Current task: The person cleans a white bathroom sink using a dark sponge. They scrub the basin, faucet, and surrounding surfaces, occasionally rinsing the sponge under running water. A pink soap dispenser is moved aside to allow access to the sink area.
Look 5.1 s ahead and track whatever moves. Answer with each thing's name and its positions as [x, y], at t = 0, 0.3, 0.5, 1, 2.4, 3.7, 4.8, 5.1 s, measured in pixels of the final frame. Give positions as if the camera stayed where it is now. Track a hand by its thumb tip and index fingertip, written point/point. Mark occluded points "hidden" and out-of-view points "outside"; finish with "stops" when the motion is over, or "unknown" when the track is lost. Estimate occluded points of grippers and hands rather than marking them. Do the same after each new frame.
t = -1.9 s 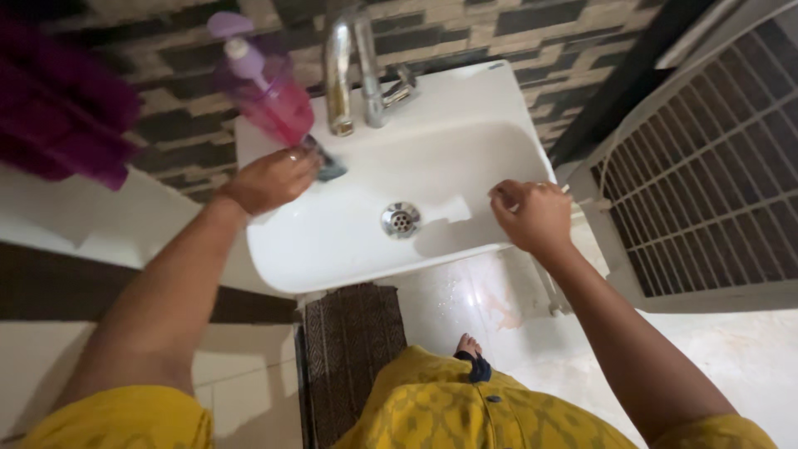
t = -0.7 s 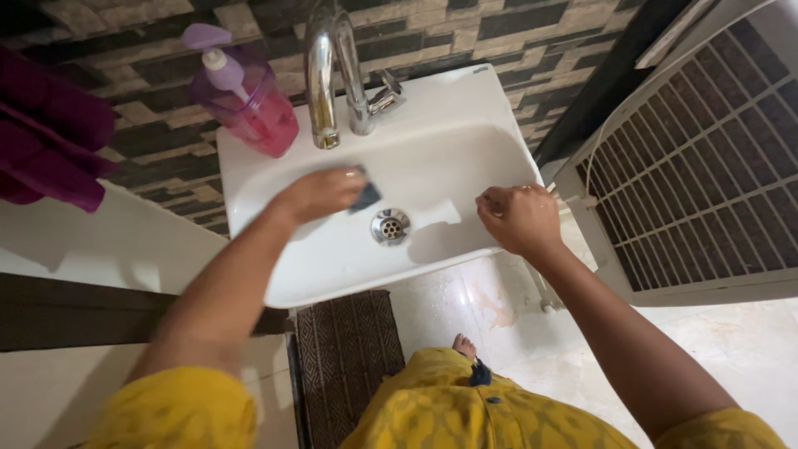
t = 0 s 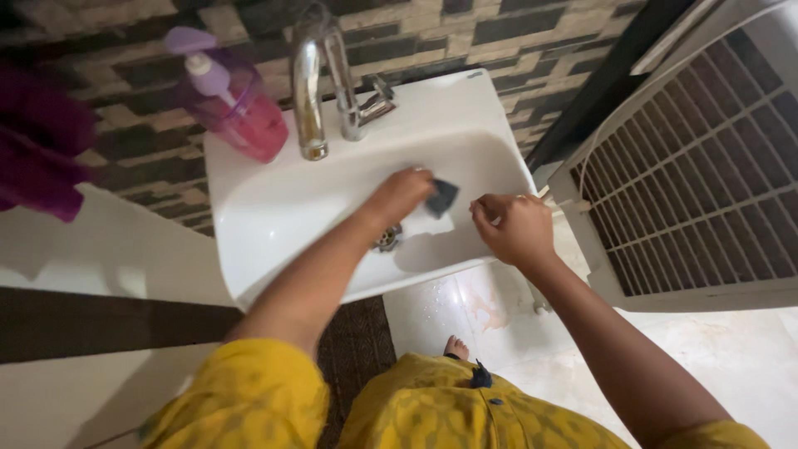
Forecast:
dark scrubbing sponge: [440, 196] [462, 191] [389, 209] [351, 214] [444, 220] [479, 177] [478, 181] [447, 254]
left hand: [426, 196]/[426, 198] [446, 187]/[448, 189] [373, 205]/[373, 205] [337, 216]/[340, 210] [431, 225]/[433, 217] [463, 177]/[468, 179] [463, 190]/[467, 187] [440, 255]/[444, 253]
right hand: [475, 207]/[478, 212] [476, 208]/[481, 213] [475, 209]/[478, 212] [475, 209]/[482, 214] [485, 200]/[481, 202] [530, 192]/[535, 159] [530, 194]/[523, 170] [529, 193]/[521, 173]

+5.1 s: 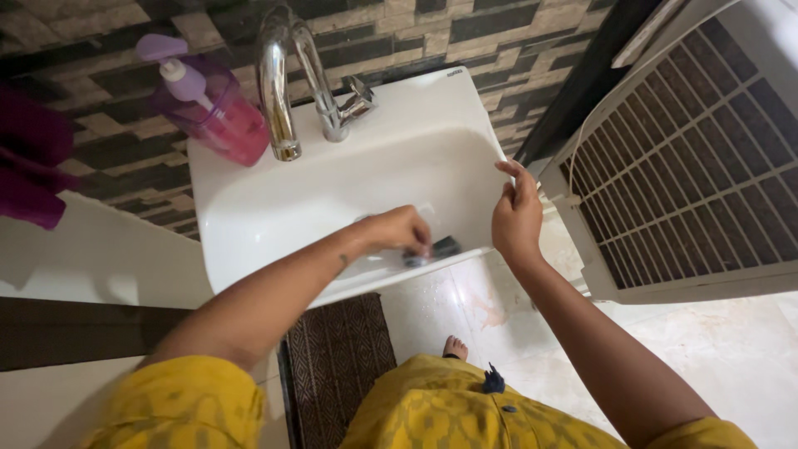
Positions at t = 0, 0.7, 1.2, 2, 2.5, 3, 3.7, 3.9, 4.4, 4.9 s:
dark scrubbing sponge: [433, 251] [443, 234] [418, 216] [414, 231] [384, 203] [392, 241] [384, 237] [392, 225] [390, 240] [370, 236]
left hand: [425, 252]/[430, 250] [431, 235]/[433, 231] [400, 216]/[402, 217] [398, 233]/[402, 228] [370, 206]/[371, 205] [379, 246]/[384, 239] [374, 243]/[380, 237] [380, 225]/[382, 226] [377, 245]/[384, 239] [358, 232]/[363, 228]
right hand: [509, 187]/[500, 167] [507, 186]/[488, 175] [505, 192]/[483, 187] [505, 189]/[483, 185] [508, 192]/[483, 189] stops

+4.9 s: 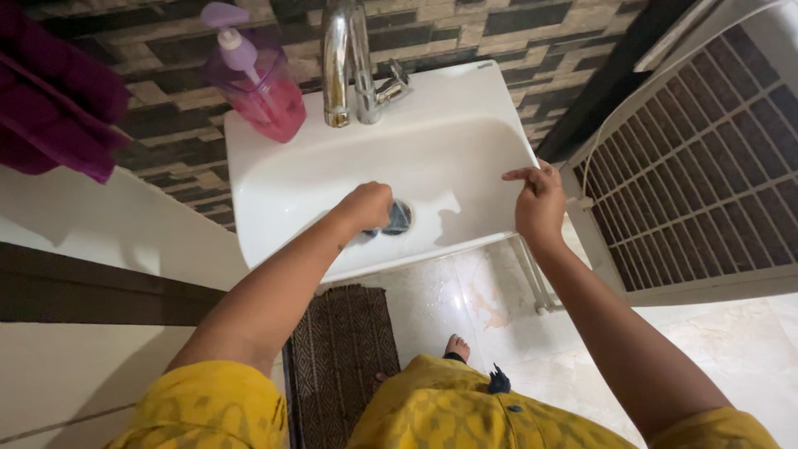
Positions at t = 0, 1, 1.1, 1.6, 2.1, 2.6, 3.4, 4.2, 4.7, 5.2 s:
dark scrubbing sponge: [393, 218] [391, 228] [400, 229] [410, 199] [371, 244] [402, 244] [440, 238] [311, 204] [330, 267] [289, 211]
left hand: [379, 216]/[384, 213] [379, 230]/[389, 224] [386, 232]/[396, 225] [394, 201]/[399, 200] [365, 240]/[371, 233] [378, 230]/[379, 233] [259, 212]/[227, 179] [249, 217]/[222, 173] [247, 213]/[220, 173] [237, 196]/[220, 181]
right hand: [531, 181]/[509, 180] [530, 182]/[507, 182] [531, 182]/[508, 181] [533, 183]/[510, 182] [533, 182]/[511, 183] [425, 225]/[418, 221] [443, 247]/[437, 239] [327, 194]/[307, 189] [345, 259]/[324, 263] [303, 206]/[284, 199]

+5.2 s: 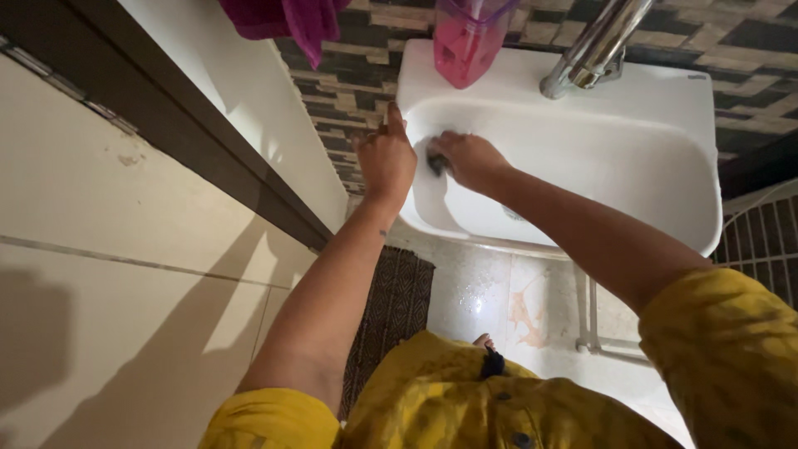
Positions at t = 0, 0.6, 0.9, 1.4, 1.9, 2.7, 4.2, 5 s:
dark scrubbing sponge: [436, 158] [429, 190] [427, 139] [446, 222] [416, 180] [494, 120] [592, 157] [444, 207]
right hand: [448, 158]/[432, 145] [435, 191]/[418, 185] [443, 146]/[430, 137] [454, 224]/[438, 221] [417, 178]/[406, 171] [469, 148]/[467, 138] [591, 181]/[582, 177] [463, 202]/[441, 201]

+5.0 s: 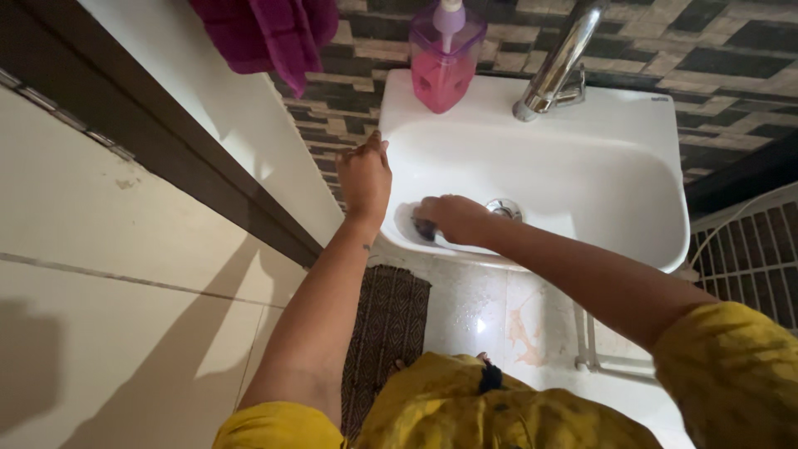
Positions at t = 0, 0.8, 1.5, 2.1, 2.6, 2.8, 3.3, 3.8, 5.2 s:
dark scrubbing sponge: [425, 227] [449, 234] [388, 152] [386, 225] [382, 140] [368, 118] hidden hidden [611, 270]
left hand: [384, 143]/[380, 135] [383, 144]/[378, 135] [370, 151]/[363, 132] [332, 147]/[350, 140] [332, 160]/[357, 165] [322, 159]/[349, 160] [360, 162]/[365, 165] [389, 162]/[386, 141] [428, 199]/[409, 212]
right hand: [445, 222]/[424, 221] [456, 225]/[442, 223] [400, 162]/[390, 136] [399, 238]/[388, 229] [383, 114]/[378, 113] [360, 139]/[370, 136] [449, 263]/[433, 244] [414, 270]/[391, 245] [621, 259]/[623, 265]

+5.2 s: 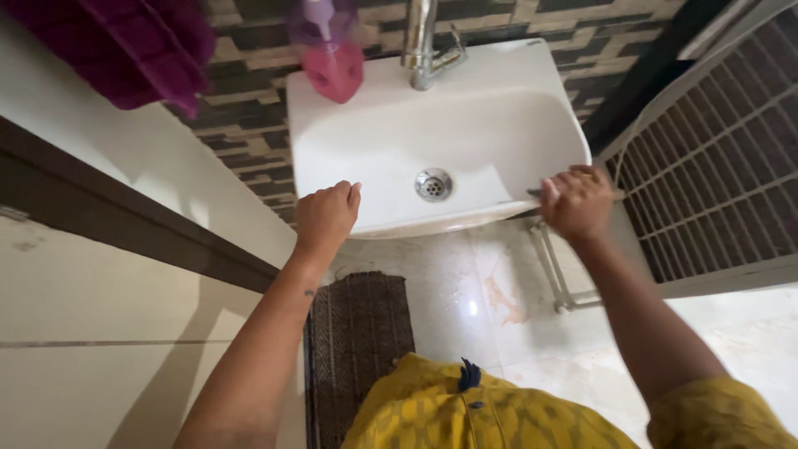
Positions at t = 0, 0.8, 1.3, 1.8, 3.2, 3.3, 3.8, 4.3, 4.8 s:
dark scrubbing sponge: [544, 195] [590, 154] [572, 157] [544, 79] [449, 66] [441, 65] [519, 83] [489, 22] [472, 33]
left hand: [359, 184]/[347, 202] [434, 185]/[411, 183] [456, 194]/[448, 185] [463, 192]/[453, 178] [468, 181]/[450, 170] [468, 181]/[450, 171] [467, 179]/[450, 171] [467, 186]/[449, 176] [408, 121]/[412, 124]
right hand: [548, 181]/[553, 186] [591, 166]/[585, 148] [569, 165]/[597, 128] [544, 78]/[561, 58] [464, 61]/[474, 44] [443, 83]/[446, 74] [531, 103]/[531, 55] [492, 41]/[487, 22] [477, 47]/[471, 33]

